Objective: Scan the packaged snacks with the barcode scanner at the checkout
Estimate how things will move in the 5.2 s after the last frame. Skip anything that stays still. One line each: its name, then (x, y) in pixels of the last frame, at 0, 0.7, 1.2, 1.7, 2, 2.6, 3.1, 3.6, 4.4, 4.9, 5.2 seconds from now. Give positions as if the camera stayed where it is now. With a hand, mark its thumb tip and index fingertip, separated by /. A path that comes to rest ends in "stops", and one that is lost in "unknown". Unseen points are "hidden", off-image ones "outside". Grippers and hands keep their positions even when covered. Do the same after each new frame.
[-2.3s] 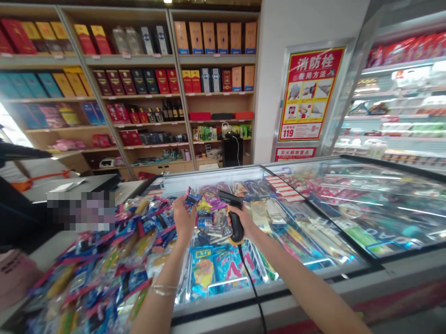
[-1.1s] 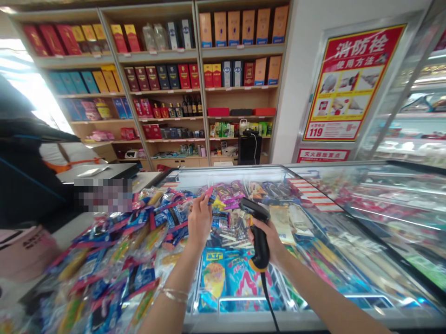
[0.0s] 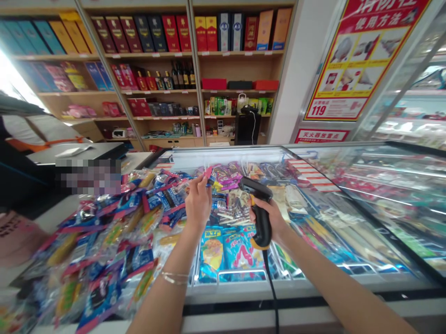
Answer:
black and orange barcode scanner: (260, 210) (258, 210) (257, 212) (257, 212) (233, 210) (231, 220) (231, 223) (229, 227) (230, 228) stops
blue and pink snack packet: (206, 178) (203, 176) (192, 184) hidden hidden hidden hidden hidden hidden hidden hidden
clear packet with yellow snack: hidden hidden hidden hidden hidden (151, 172) (166, 193) (173, 193) (173, 192) stops
left hand: (207, 187)/(205, 178) (204, 183)/(198, 172) (188, 181)/(185, 167) (165, 181)/(165, 176) (152, 223)/(150, 220) (158, 177)/(156, 177) (175, 182)/(169, 196) (180, 181)/(175, 197) (171, 174)/(178, 192) (167, 177)/(174, 193) (166, 179)/(173, 196)
right hand: (252, 199)/(253, 199) (250, 200)/(250, 199) (248, 201)/(248, 202) (247, 202)/(248, 202) (224, 200)/(228, 199) (223, 208)/(223, 209) (221, 213)/(223, 209) (218, 220)/(223, 214) (219, 223)/(222, 214) (218, 228)/(222, 218) (219, 229)/(222, 220)

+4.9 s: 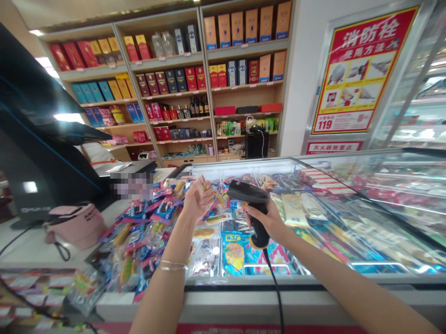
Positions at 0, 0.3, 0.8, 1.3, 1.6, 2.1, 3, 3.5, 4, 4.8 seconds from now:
black and orange barcode scanner: (254, 212) (254, 210) (255, 210) (256, 207) (256, 207) (256, 207) (407, 223) (416, 226) (399, 214) (254, 210)
clear packet with yellow snack: (203, 186) (204, 187) (204, 186) (205, 187) (204, 188) (205, 187) (317, 204) (345, 207) hidden hidden
left hand: (201, 176)/(207, 188) (201, 176)/(206, 189) (203, 179)/(206, 191) (204, 178)/(207, 192) (204, 177)/(207, 192) (204, 177)/(207, 192) (330, 209)/(329, 206) (349, 221)/(343, 211) (294, 188)/(294, 183) (207, 190)/(198, 186)
right hand: (245, 207)/(247, 204) (246, 207)/(247, 205) (246, 207)/(248, 204) (249, 204)/(251, 193) (248, 204)/(252, 189) (248, 205)/(252, 189) (394, 207)/(394, 213) (407, 210)/(407, 217) (388, 201)/(388, 204) (246, 200)/(246, 202)

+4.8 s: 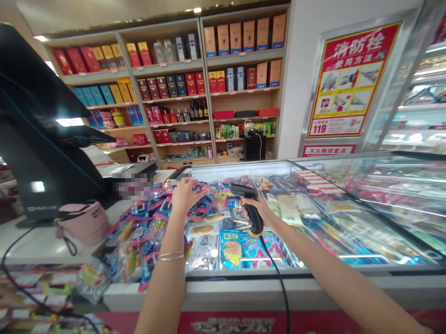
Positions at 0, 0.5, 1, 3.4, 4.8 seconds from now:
left hand: (206, 190)/(197, 186) (211, 199)/(200, 197) (212, 186)/(204, 186) (242, 172)/(242, 166) (198, 178)/(192, 179)

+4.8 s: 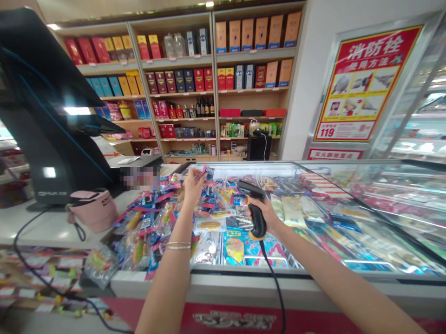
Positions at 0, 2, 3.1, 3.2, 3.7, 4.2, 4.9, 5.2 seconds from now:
black and orange barcode scanner: (256, 209) (365, 214) (411, 226) (416, 228) (299, 190) (254, 206) stops
blue and pink snack packet: (204, 174) (312, 212) (343, 225) (340, 229) hidden hidden hidden hidden
left hand: (207, 174)/(200, 174) (314, 210)/(306, 207) (339, 225)/(338, 220) (333, 215)/(331, 210) (217, 176)/(216, 172) (203, 185)/(198, 179) (209, 184)/(200, 171) (209, 182)/(202, 169)
right hand: (248, 198)/(248, 201) (357, 201)/(358, 206) unknown

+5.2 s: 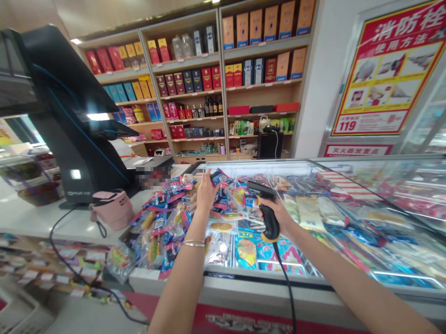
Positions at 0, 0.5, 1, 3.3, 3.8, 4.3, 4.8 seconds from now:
black and orange barcode scanner: (267, 210) (265, 211) (266, 210) (374, 197) (253, 202) (254, 211) (254, 210)
blue and pink snack packet: hidden hidden hidden hidden (192, 184) (201, 176) (211, 179)
left hand: (219, 182)/(212, 169) (219, 185)/(213, 170) (219, 185)/(214, 169) (240, 172)/(236, 162) (197, 188)/(193, 180) (197, 172)/(199, 174) (220, 185)/(213, 177)
right hand: (258, 199)/(258, 201) (255, 201)/(261, 198) (256, 201)/(262, 198) (361, 184)/(359, 186) (248, 194)/(248, 196) (245, 202)/(248, 201) (244, 203)/(250, 199)

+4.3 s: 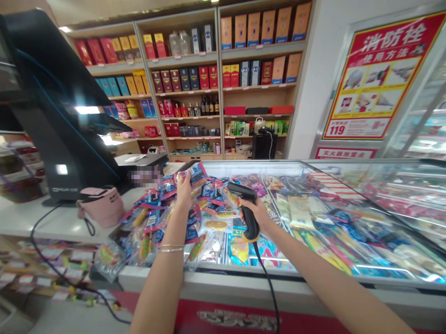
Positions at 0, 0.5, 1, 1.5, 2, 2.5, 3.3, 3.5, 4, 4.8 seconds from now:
black and orange barcode scanner: (247, 209) (247, 208) (248, 208) (256, 198) (391, 223) (430, 244) (399, 236) (327, 218) (250, 199) (247, 206)
blue and pink snack packet: (196, 173) (206, 177) (209, 178) (218, 174) (300, 211) (340, 222) (325, 223) stops
left hand: (191, 170)/(194, 172) (214, 183)/(208, 175) (215, 185)/(209, 176) (224, 181)/(219, 171) (302, 215)/(288, 197) (337, 231)/(331, 210) (240, 204)/(242, 188) (202, 191)/(203, 179) (188, 189)/(183, 181) (196, 188)/(191, 180)
right hand: (239, 200)/(241, 199) (238, 200)/(244, 196) (239, 200)/(245, 196) (253, 190)/(255, 189) (376, 210)/(379, 211) (415, 229)/(414, 230) (381, 225)/(380, 224) (312, 208)/(310, 205) (238, 190)/(239, 195) (237, 199)/(240, 206)

